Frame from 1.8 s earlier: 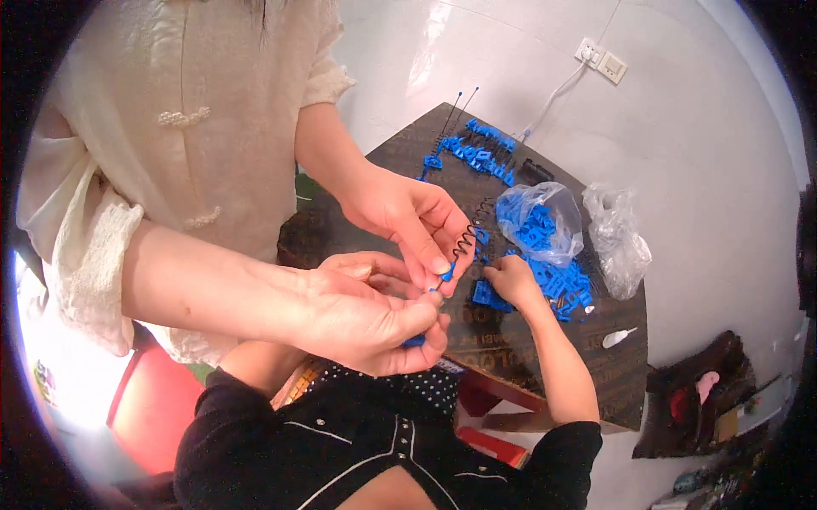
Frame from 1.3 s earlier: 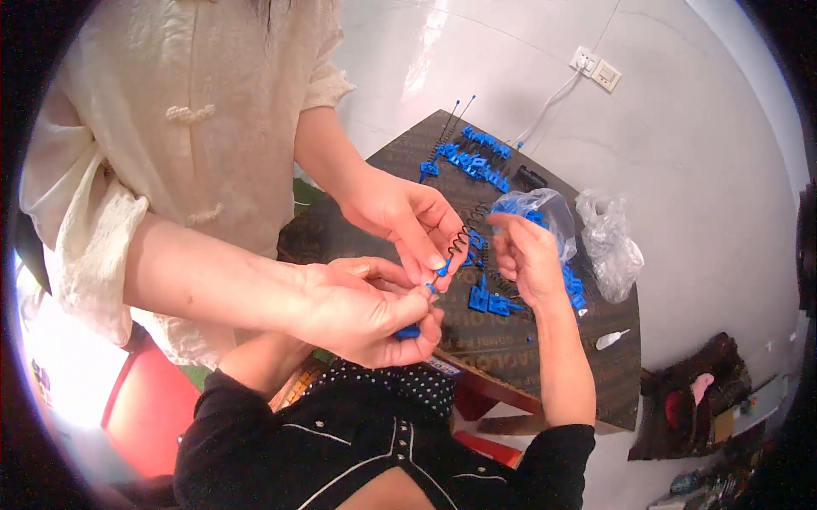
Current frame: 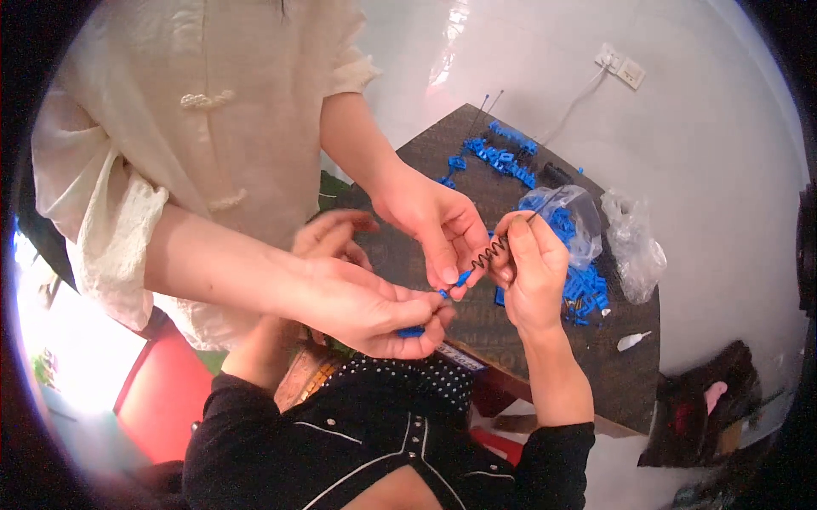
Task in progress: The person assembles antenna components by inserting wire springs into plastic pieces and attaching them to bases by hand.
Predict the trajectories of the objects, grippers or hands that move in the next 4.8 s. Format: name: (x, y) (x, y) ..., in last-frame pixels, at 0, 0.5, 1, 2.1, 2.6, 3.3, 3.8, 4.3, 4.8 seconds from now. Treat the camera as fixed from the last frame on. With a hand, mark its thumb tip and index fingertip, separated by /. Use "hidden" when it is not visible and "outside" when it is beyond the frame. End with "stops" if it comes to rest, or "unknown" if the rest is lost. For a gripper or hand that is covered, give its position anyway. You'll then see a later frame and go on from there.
spring antenna with blue base: (463, 278) (463, 286) (468, 281) (496, 300) (487, 293) (516, 273) (529, 264) (521, 269) (522, 272)
left hand: (371, 246)/(386, 245) (353, 224)/(362, 226) (425, 293)/(446, 289) (479, 305)/(484, 312) (476, 304)/(475, 309) (504, 283)/(502, 285) (520, 269)/(518, 269) (513, 275)/(511, 278) (514, 272)/(514, 280)
right hand: (518, 220)/(501, 234) (523, 237)/(503, 246) (521, 225)/(503, 237) (556, 244)/(538, 244) (519, 260)/(509, 260) (545, 249)/(536, 251) (553, 251)/(544, 252) (541, 255)/(533, 258) (540, 256)/(534, 262)

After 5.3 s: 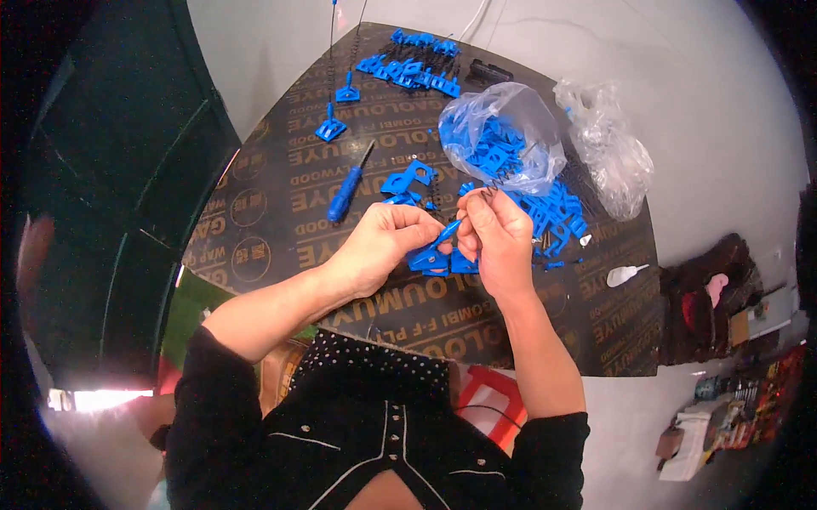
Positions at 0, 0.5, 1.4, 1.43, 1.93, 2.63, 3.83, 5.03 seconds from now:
left hand: (437, 228)/(446, 238) (441, 237)/(449, 237) (437, 232)/(444, 229) (437, 232)/(445, 228) (440, 223)/(451, 220) (404, 217)/(423, 210) (403, 259)/(404, 230) (403, 268)/(406, 242)
right hand: (472, 198)/(465, 210) (463, 204)/(457, 210) (464, 208)/(452, 212) (464, 207)/(452, 211) (466, 205)/(461, 216) (471, 198)/(466, 206) (462, 205)/(457, 215) (464, 217)/(453, 224)

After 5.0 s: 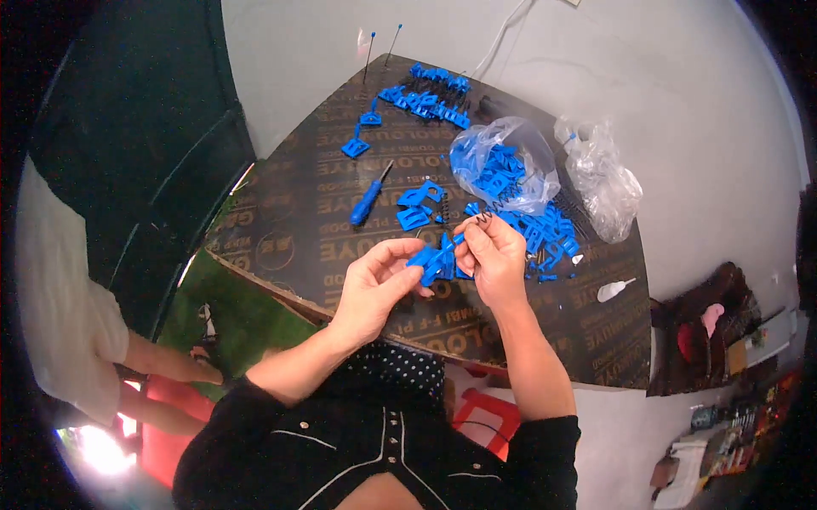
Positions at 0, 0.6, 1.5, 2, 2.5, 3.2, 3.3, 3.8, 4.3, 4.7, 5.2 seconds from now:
spring antenna with blue base: (452, 245) (452, 248) (448, 254) (442, 259) (440, 254) (459, 249) (459, 248) (410, 251) (407, 255) stops
spring antenna with blue base: (357, 133) (357, 133) (357, 133) (357, 133) (357, 133) (357, 133) (357, 133) (351, 129) (341, 117) (376, 116) (420, 129)
left hand: (415, 266)/(418, 245) (424, 289)/(420, 247) (412, 276)/(434, 258) (413, 279)/(430, 258) (411, 278)/(423, 254) (358, 154)/(342, 146) (359, 156)/(343, 148) (353, 156)/(339, 147) (356, 151)/(340, 143) (377, 177)/(361, 157) (398, 206)/(387, 171)
right hand: (469, 225)/(460, 232) (466, 232)/(455, 237) (460, 240)/(450, 241) (453, 245)/(449, 244) (453, 235)/(446, 242) (455, 229)/(459, 239) (452, 230)/(457, 241) (407, 234)/(418, 244) (401, 239)/(423, 243) (425, 149)/(420, 153) (439, 116)/(434, 130)

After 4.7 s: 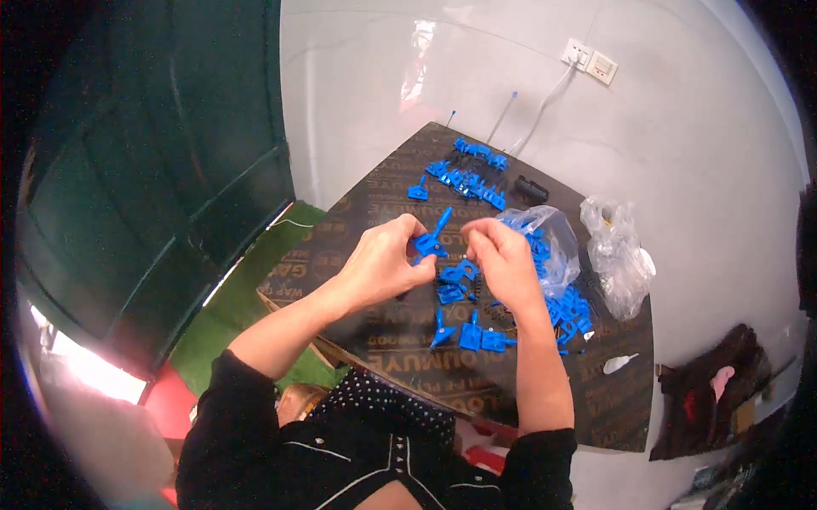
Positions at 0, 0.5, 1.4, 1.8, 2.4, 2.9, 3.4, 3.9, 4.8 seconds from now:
spring antenna with blue base: (443, 222) (483, 245) (457, 254) (453, 275) (462, 266) (436, 239) (475, 225) (474, 226) (469, 220)
left hand: (429, 259)/(417, 239) (445, 287)/(440, 258) (438, 265)/(440, 264) (439, 272)/(440, 275) (254, 205)/(245, 190) (374, 227)/(388, 226) (462, 238)/(462, 242) (464, 246)/(467, 245) (461, 243)/(463, 252)
right hand: (471, 239)/(466, 240) (488, 216)/(482, 227) (466, 241)/(458, 239) (456, 253)/(452, 255) (473, 237)/(469, 235) (457, 223)/(448, 226) (485, 217)/(476, 221) (489, 222)/(482, 224) (485, 226)/(479, 231)

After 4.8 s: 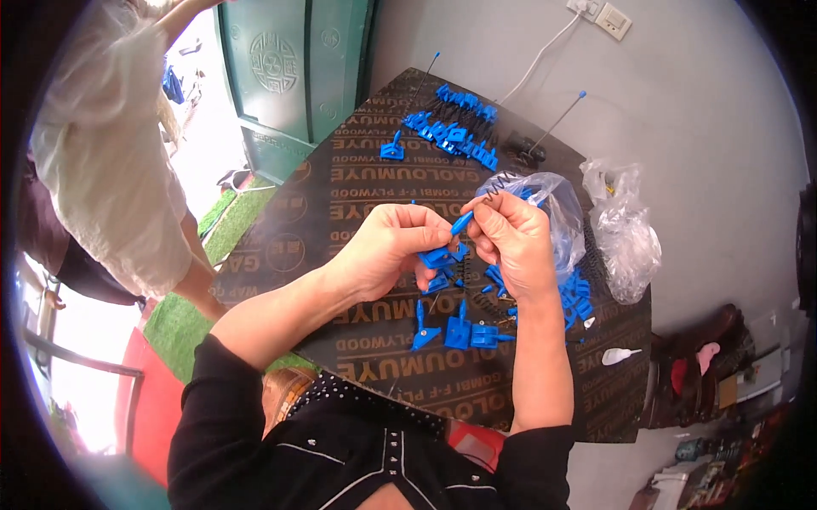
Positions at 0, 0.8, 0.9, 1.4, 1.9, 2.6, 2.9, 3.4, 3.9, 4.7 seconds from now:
spring antenna with blue base: (462, 223) (445, 215) (448, 211) (403, 128) (405, 146) (416, 198) (404, 201) (388, 203) (387, 218) (387, 217)
left hand: (447, 231)/(449, 241) (433, 245)/(434, 240) (421, 235)/(428, 234) (380, 155)/(395, 166) (416, 193)/(406, 188) (398, 223)/(403, 225) (398, 218)/(404, 224) (381, 214)/(390, 230) (377, 229)/(388, 237) (377, 231)/(427, 238)
right hand: (479, 207)/(471, 213) (453, 217)/(447, 212) (456, 216)/(449, 210) (482, 203)/(468, 196) (545, 238)/(521, 225) (577, 316)/(552, 299) (568, 307)/(542, 291) (564, 291)/(537, 280) stops

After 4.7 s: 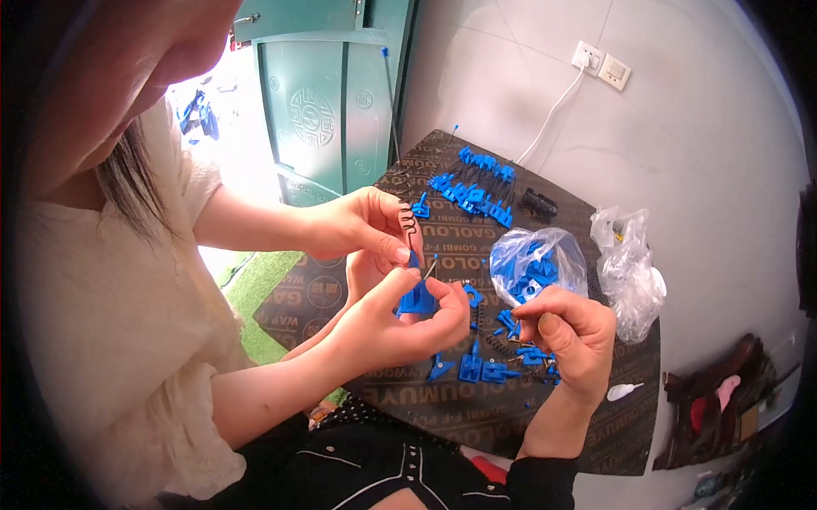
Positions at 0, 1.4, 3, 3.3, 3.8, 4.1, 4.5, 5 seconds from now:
spring antenna with blue base: (414, 263) (428, 266) (345, 132) stops
spring antenna with blue base: (424, 199) (424, 199) (562, 306) (567, 297) (564, 292) (563, 293) (569, 287) (566, 252)
left hand: (406, 275)/(443, 282) (407, 266)/(420, 267) (558, 322)/(557, 323) (562, 310)/(562, 308) (561, 318)/(566, 298) (562, 320)/(567, 294) (565, 321)/(564, 294) (558, 276)/(571, 270)
right hand: (540, 319)/(523, 312) (552, 316)/(532, 309) (603, 289)/(586, 289) (608, 276)/(590, 275) (609, 277)/(591, 275) (608, 276)/(591, 277) (618, 272)/(598, 272) (615, 273)/(598, 266)

